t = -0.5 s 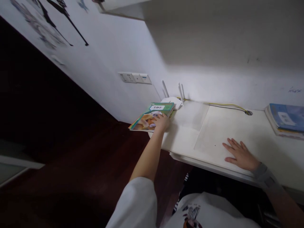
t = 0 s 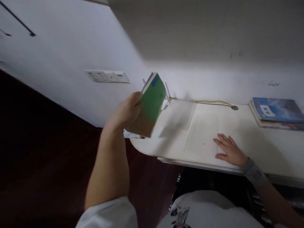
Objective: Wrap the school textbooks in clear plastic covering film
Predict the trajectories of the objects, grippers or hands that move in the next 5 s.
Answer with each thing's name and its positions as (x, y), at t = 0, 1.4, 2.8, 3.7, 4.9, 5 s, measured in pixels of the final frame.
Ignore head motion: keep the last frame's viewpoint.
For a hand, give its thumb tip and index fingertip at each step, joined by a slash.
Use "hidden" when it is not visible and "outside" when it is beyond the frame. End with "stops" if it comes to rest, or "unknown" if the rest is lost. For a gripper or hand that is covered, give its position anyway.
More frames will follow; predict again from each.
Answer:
green-covered textbook: (148, 106) (203, 138) (211, 134) (205, 134) (215, 137) (214, 137)
left hand: (143, 103)/(143, 96) (188, 137)/(187, 132) (234, 151)/(230, 132) (223, 159)/(223, 141) (244, 155)/(241, 143) (244, 154)/(241, 142)
right hand: (217, 155)/(214, 140) (227, 157)/(226, 144) (240, 149)/(240, 139) (216, 140)/(214, 144) (255, 154)/(253, 143) (255, 154)/(254, 143)

